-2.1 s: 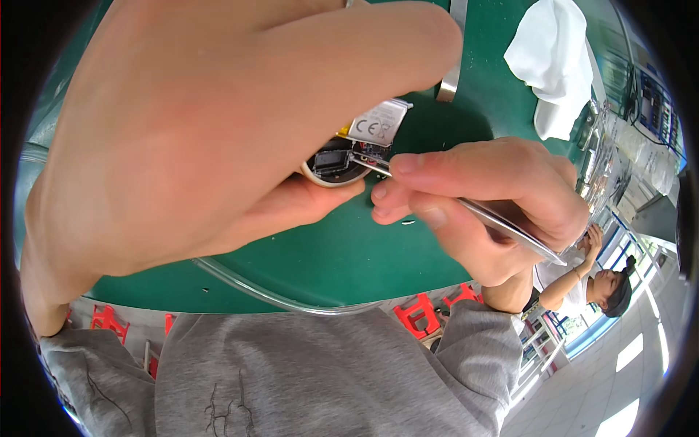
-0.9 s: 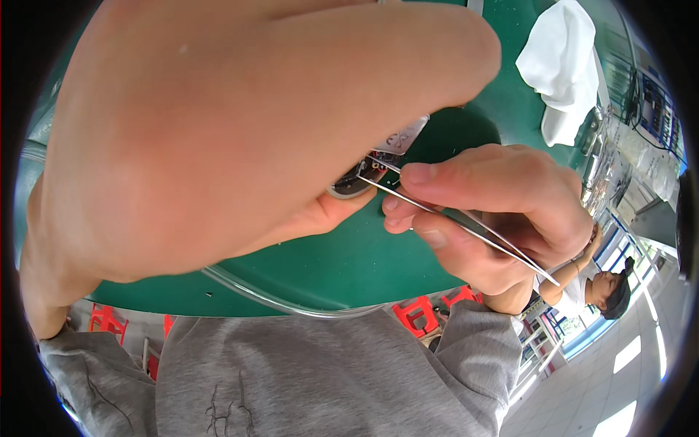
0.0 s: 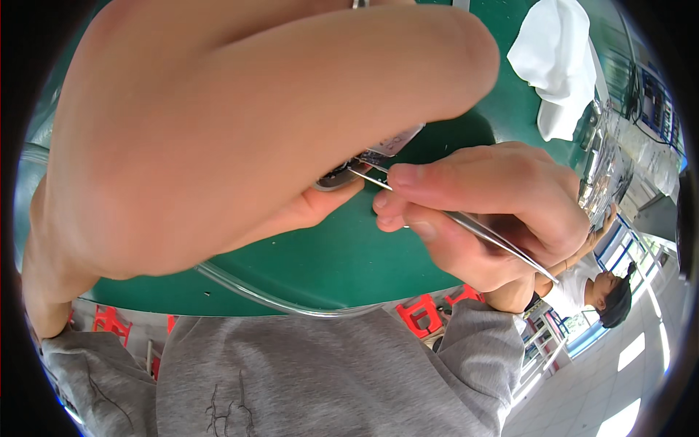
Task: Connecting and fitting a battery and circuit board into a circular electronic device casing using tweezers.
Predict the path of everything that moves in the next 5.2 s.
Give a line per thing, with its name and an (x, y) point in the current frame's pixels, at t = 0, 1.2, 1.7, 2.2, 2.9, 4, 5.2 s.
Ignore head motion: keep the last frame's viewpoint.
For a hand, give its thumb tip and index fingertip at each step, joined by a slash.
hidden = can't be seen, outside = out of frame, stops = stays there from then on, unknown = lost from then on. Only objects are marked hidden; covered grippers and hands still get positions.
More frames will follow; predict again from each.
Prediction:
round device casing with battery and circuit board: (347, 172) (347, 158) (348, 157) (358, 159) (376, 165) (361, 168) (352, 168)
metal tweezers: (457, 216) (465, 195) (473, 200) (463, 204) (476, 224) (471, 233) (471, 260)
left hand: (297, 169)/(385, 83) (330, 178)/(415, 80) (324, 179)/(413, 81) (328, 181)/(412, 83) (338, 181)/(405, 88) (320, 187)/(397, 84) (324, 199)/(394, 87)
right hand: (409, 205)/(405, 170) (404, 193)/(425, 157) (422, 183)/(441, 155) (408, 189)/(433, 165) (414, 210)/(431, 182) (406, 228)/(428, 194) (397, 229)/(398, 201)

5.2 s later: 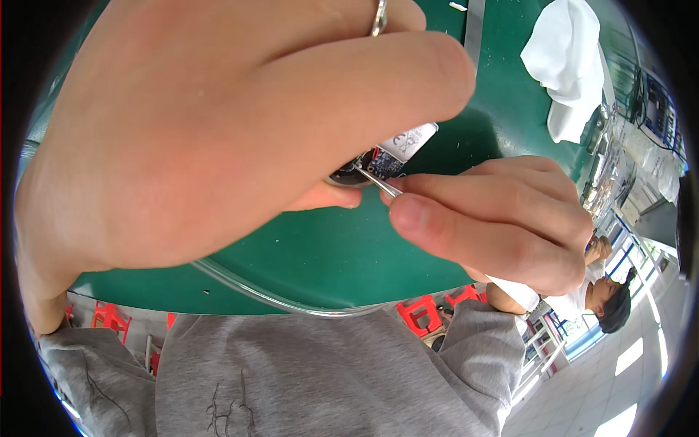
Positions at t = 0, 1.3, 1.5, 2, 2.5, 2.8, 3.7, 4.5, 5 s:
round device casing with battery and circuit board: (358, 168) (359, 171) (364, 177) (343, 166) (327, 158) (337, 154) (337, 158) (337, 191) hidden
metal tweezers: (481, 269) (489, 259) (507, 262) (507, 178) (508, 196) (502, 232) (504, 237) (474, 297) (470, 310)
left hand: (328, 200)/(405, 83) (340, 200)/(399, 86) (361, 200)/(405, 83) (308, 177)/(358, 59) (282, 184)/(327, 52) (327, 188)/(358, 55) (342, 206)/(387, 63) (318, 225)/(382, 77) (308, 204)/(386, 78)
right hand: (404, 234)/(407, 205) (406, 226)/(419, 201) (410, 228)/(416, 197) (414, 180)/(399, 169) (416, 185)/(408, 156) (408, 189)/(398, 167) (406, 204)/(414, 171) (381, 243)/(411, 220) (366, 263)/(406, 232)

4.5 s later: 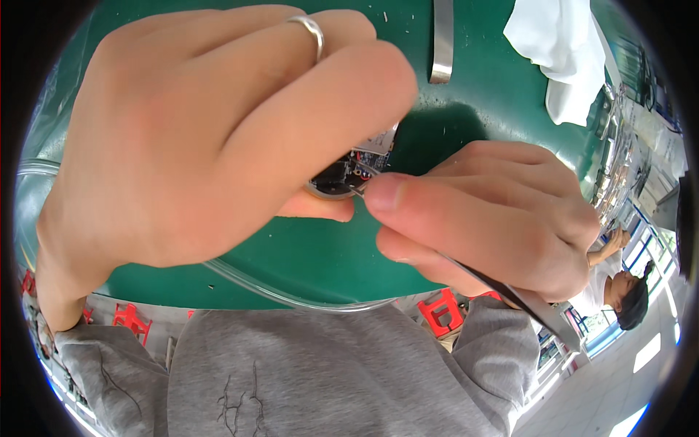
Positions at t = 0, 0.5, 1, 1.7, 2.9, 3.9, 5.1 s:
round device casing with battery and circuit board: (341, 175) hidden hidden (366, 182) (364, 178) hidden (367, 105)
metal tweezers: (475, 273) (469, 282) (472, 270) (477, 263) (496, 262) (504, 227) (504, 287)
left hand: (327, 209)/(374, 71) (318, 190)/(378, 72) (323, 190)/(382, 71) (327, 197)/(377, 73) (331, 199)/(383, 70) (368, 198)/(386, 65) (331, 191)/(382, 68)
right hand: (387, 225)/(405, 194) (371, 241)/(403, 207) (376, 240)/(400, 205) (375, 232)/(406, 197) (385, 230)/(415, 194) (402, 233)/(399, 181) (392, 220)/(393, 204)

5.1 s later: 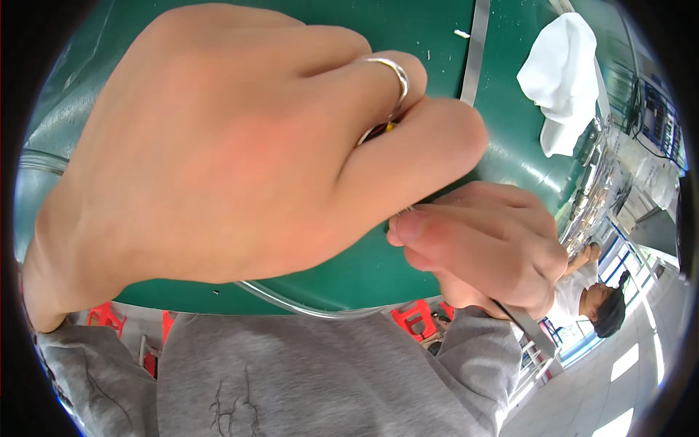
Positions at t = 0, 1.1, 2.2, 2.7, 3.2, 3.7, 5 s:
round device casing with battery and circuit board: (382, 130) (385, 135) (368, 164) (380, 165) outside (317, 233) hidden
metal tweezers: (497, 303) (498, 278) (534, 260) (507, 153) (492, 127) stops
air blow gun with clear hose: hidden hidden hidden (571, 161) (571, 161) (594, 299) (304, 224)
left hand: (336, 209)/(403, 97) (353, 188)/(405, 104) (337, 191)/(390, 115) (363, 184)/(424, 112) outside/(260, 404) (326, 247)/(334, 222) (246, 155)/(248, 150)
right hand: (394, 239)/(402, 228) (410, 241)/(415, 228) (447, 257)/(476, 221) (482, 150)/(479, 107) (586, 152)/(607, 136) (572, 307)/(581, 279) (305, 223)/(307, 211)

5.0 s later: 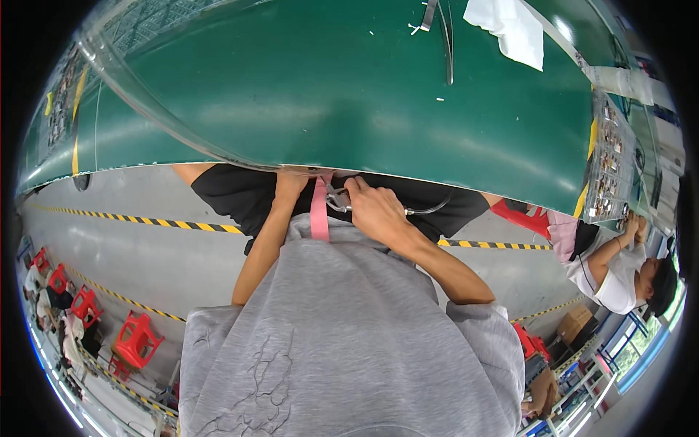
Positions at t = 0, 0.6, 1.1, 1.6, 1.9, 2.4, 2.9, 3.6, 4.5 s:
round device casing with battery and circuit board: hidden hidden hidden (204, 271) (201, 2) (393, 19) (382, 26) outside outside
air blow gun with clear hose: (355, 203) (351, 207) (351, 207) (488, 233) (544, 53) (550, 45) (533, 42) (533, 47) (526, 46)
left hand: (304, 157)/(306, 154) (305, 165)/(304, 156) (304, 159)/(303, 150) (195, 251)/(217, 238) outside (385, 44)/outside (369, 44)/outside (230, 0)/outside (244, 14)/outside
right hand: (355, 199)/(358, 191) (357, 205)/(354, 194) (361, 204)/(352, 190) (493, 241)/(478, 216) (542, 70)/(494, 52) (538, 37)/(521, 31) (525, 36)/(515, 31) (525, 44)/(520, 36) (516, 31)/(528, 25)

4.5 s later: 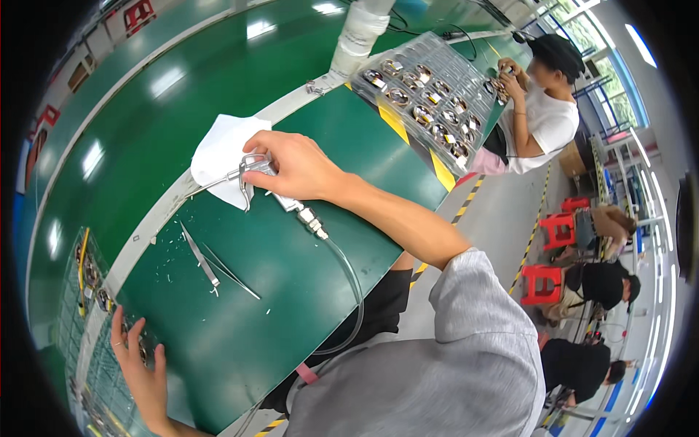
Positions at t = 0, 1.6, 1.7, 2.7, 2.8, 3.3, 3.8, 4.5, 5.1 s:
metal tweezers: (233, 274) (233, 274) (233, 274) (233, 274) (233, 274) (233, 274) (233, 274) (241, 277) (203, 242)
round device casing with battery and circuit board: (375, 79) (375, 79) (375, 79) (391, 78) (375, 74) (205, 278) (204, 290) (205, 293) (201, 297)
left hand: (156, 354)/(140, 323) (291, 352)/(295, 354) (290, 352)/(294, 355) (313, 430)/(311, 409) (309, 434)/(302, 401) (224, 295)/(184, 259) (220, 300)/(194, 273) (218, 306)/(195, 271) (221, 309)/(188, 270)
right hand: (249, 178)/(251, 151) (250, 176)/(251, 157) (249, 176)/(249, 156) (401, 77)/(407, 77) (375, 71)/(380, 66) (211, 265)/(202, 258) (243, 258)/(233, 252) (256, 265)/(248, 262) (214, 237)/(224, 250)

